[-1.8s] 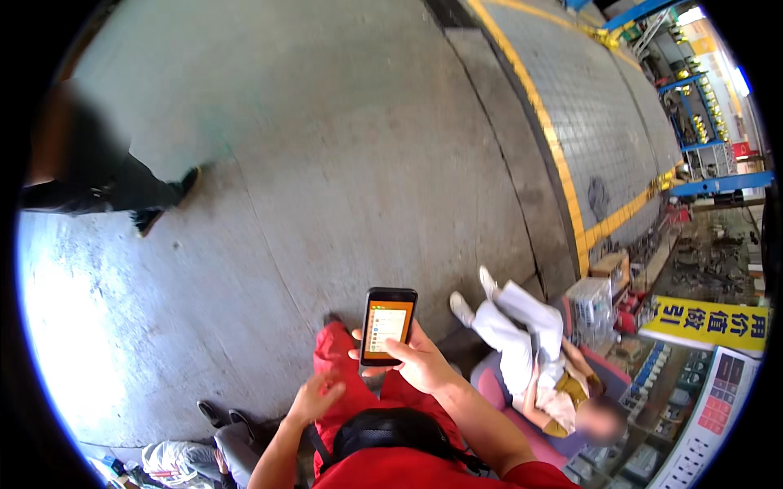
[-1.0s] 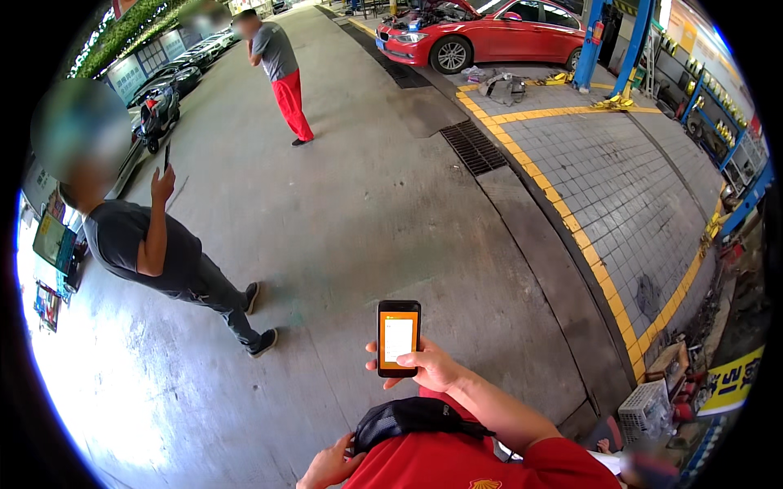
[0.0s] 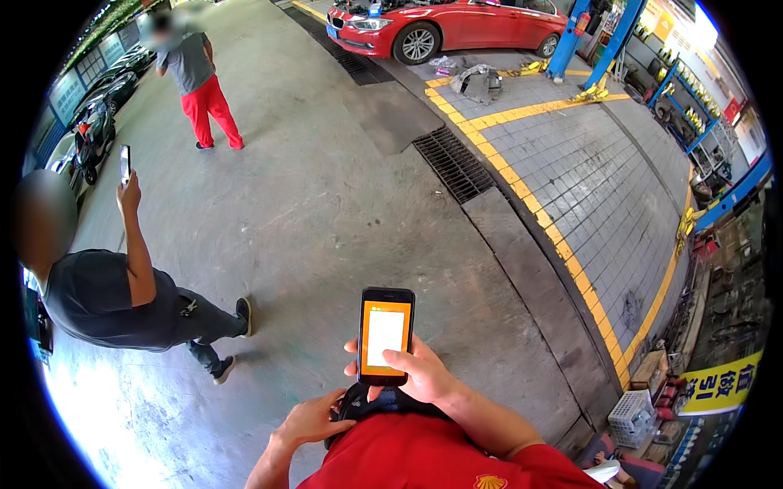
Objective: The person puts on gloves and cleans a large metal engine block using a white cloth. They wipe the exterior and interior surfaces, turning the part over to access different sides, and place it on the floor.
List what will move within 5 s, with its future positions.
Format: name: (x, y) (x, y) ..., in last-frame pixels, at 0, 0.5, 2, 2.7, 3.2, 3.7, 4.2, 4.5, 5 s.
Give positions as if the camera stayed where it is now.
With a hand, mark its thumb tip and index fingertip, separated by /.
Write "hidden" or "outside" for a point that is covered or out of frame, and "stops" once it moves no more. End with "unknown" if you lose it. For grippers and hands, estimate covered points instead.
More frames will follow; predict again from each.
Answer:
black smartphone: (385, 336) (314, 169) (291, 33) (319, 35) hidden hidden hidden hidden hidden
left hand: (355, 424)/(345, 391) (324, 296)/(310, 282) (274, 83)/(268, 92) (282, 47)/(279, 52) (283, 34)/(282, 38) (283, 22)/(279, 25) (274, 15)/(271, 17) (269, 18)/(265, 22) (264, 15)/(262, 18)
right hand: (385, 352)/(364, 325) (313, 173)/(300, 168) (299, 26)/(284, 36) (314, 34)/(316, 37) (314, 36)/(315, 43) (305, 25)/(312, 29) (292, 18)/(294, 20) (273, 19)/(273, 23) (265, 18)/(268, 21)

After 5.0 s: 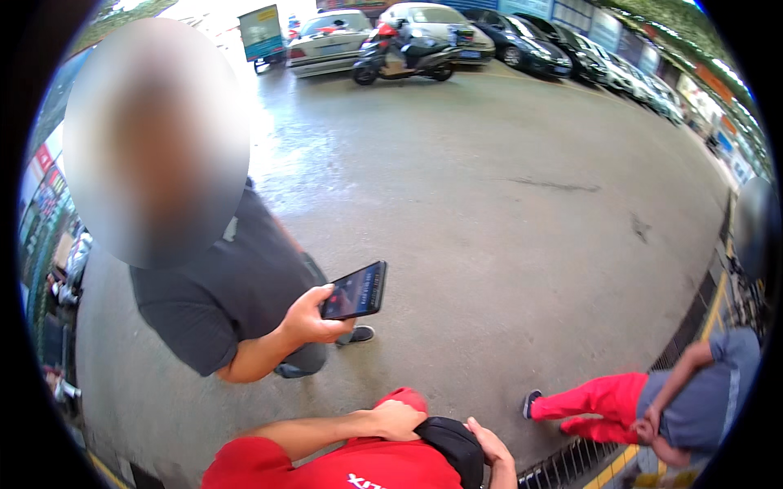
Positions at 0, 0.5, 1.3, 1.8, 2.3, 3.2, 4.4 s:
left hand: (417, 437)/(413, 424) (560, 341)/(555, 340) (668, 311)/(664, 312) (682, 285)/(679, 290) (673, 216)/(672, 218) (689, 209)/(687, 210) (718, 213)/(715, 215)
right hand: (472, 419)/(453, 429) (584, 339)/(569, 356) (666, 343)/(655, 351) (674, 315)/(667, 312) (689, 259)/(684, 262) (709, 225)/(705, 229) (729, 229)/(727, 234)

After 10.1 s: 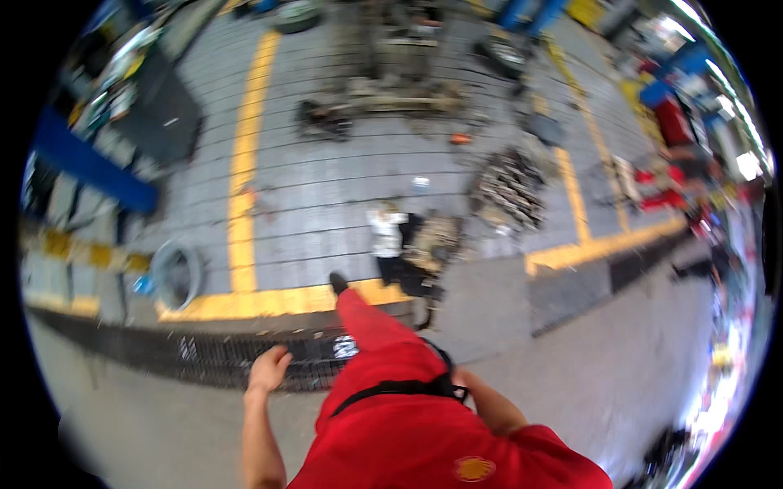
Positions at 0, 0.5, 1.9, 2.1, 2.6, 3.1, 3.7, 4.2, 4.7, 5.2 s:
white work glove with orange cuff: hidden (127, 107) (127, 107) (127, 106) (131, 74) (149, 72) (159, 49) (170, 49) (180, 41) (183, 34)
left hand: (289, 358)/(284, 352) (228, 362)/(233, 360) (131, 139)/(127, 141) (131, 135)/(126, 135) (144, 91)/(143, 92) (156, 81)/(158, 79) (138, 71)/(138, 68) (107, 73)/(106, 75) (120, 76)/(116, 81) (105, 79)/(103, 83)
right hand: (439, 380)/(441, 380) (321, 187)/(323, 195) (240, 151)/(240, 154) (235, 120)/(236, 125) (166, 88)/(172, 87) (170, 83)/(173, 79) (175, 47)/(175, 47) (187, 43)/(185, 49) (194, 33)/(195, 32) (200, 21)/(196, 28)

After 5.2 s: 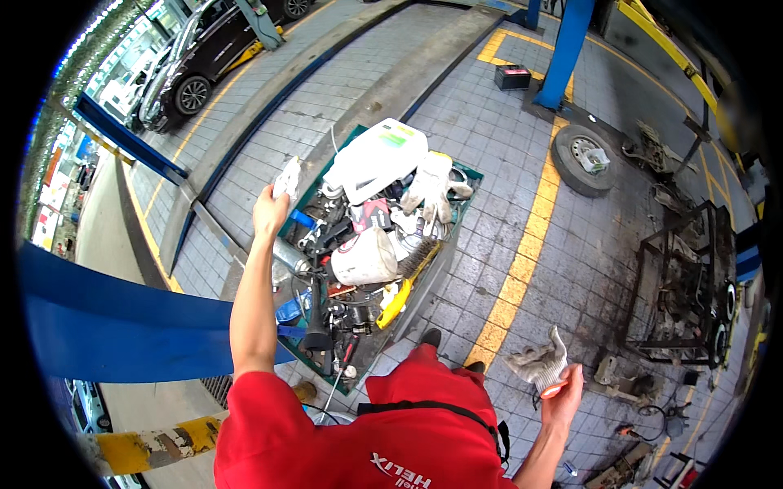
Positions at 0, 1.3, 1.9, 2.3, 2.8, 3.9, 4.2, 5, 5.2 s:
white work glove with orange cuff: (542, 364) (519, 374) (511, 373) (503, 375) (526, 353) (552, 346) (558, 344) (312, 294) (277, 287)
white work glove with yellow cuff: (289, 180) (535, 339) (536, 338) (525, 321) (528, 340) (533, 350) (501, 341) (437, 339) (433, 335)
left hand: (283, 193)/(277, 186) (533, 360)/(522, 345) (518, 343)/(519, 340) (504, 314)/(509, 315) (520, 339)/(522, 347) (510, 348)/(543, 339) (483, 373)/(497, 366) (439, 371)/(438, 373) (437, 368)/(434, 370)
right hand: (583, 368)/(567, 376) (546, 348)/(534, 357) (530, 359)/(530, 362) (523, 355)/(525, 361) (556, 337)/(552, 341) (534, 353)/(536, 337) (562, 341)/(561, 337) (294, 311)/(284, 288) (296, 309)/(278, 278)

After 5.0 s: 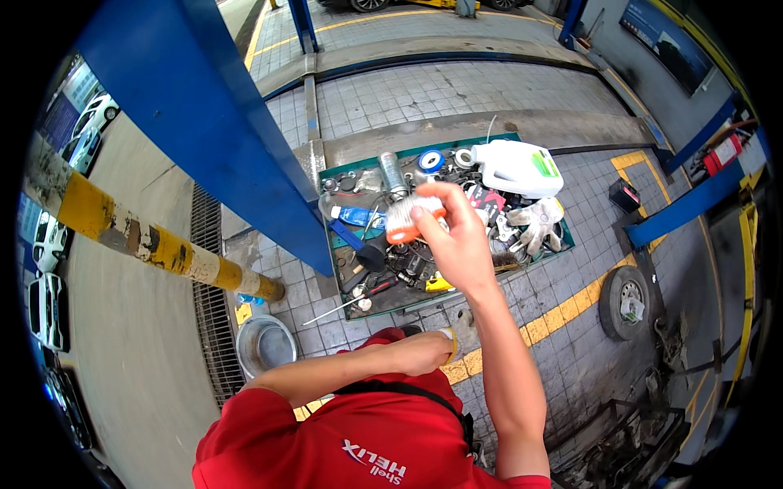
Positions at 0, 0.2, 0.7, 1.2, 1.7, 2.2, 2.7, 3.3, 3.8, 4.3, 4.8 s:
white work glove with orange cuff: (409, 218) (384, 188) (387, 207) (387, 207) (387, 207) (387, 207) (387, 207) (387, 207) (387, 207) hidden hidden
white work glove with yellow cuff: (462, 333) (461, 326) (495, 333) (528, 405) (524, 403) (543, 405) (543, 404) (543, 418) (546, 456) (517, 471) (509, 477)
left hand: (444, 358)/(440, 359) (444, 354)/(439, 354) (472, 373)/(470, 368) (508, 411)/(523, 396) (510, 416)/(517, 410) (511, 399)/(513, 389) (496, 438)/(495, 427) (485, 442)/(482, 429) (555, 298)/(555, 284) (542, 199)/(552, 186) (547, 195)/(550, 191)
right hand: (419, 216)/(424, 193) (419, 216)/(426, 182) (478, 374)/(498, 364) (522, 410)/(526, 406) (511, 416)/(511, 421) (538, 414)/(517, 436) (558, 407)/(563, 392) (579, 410)/(576, 394) (581, 455)/(570, 432) (541, 442)/(558, 442) (520, 451)/(544, 454)

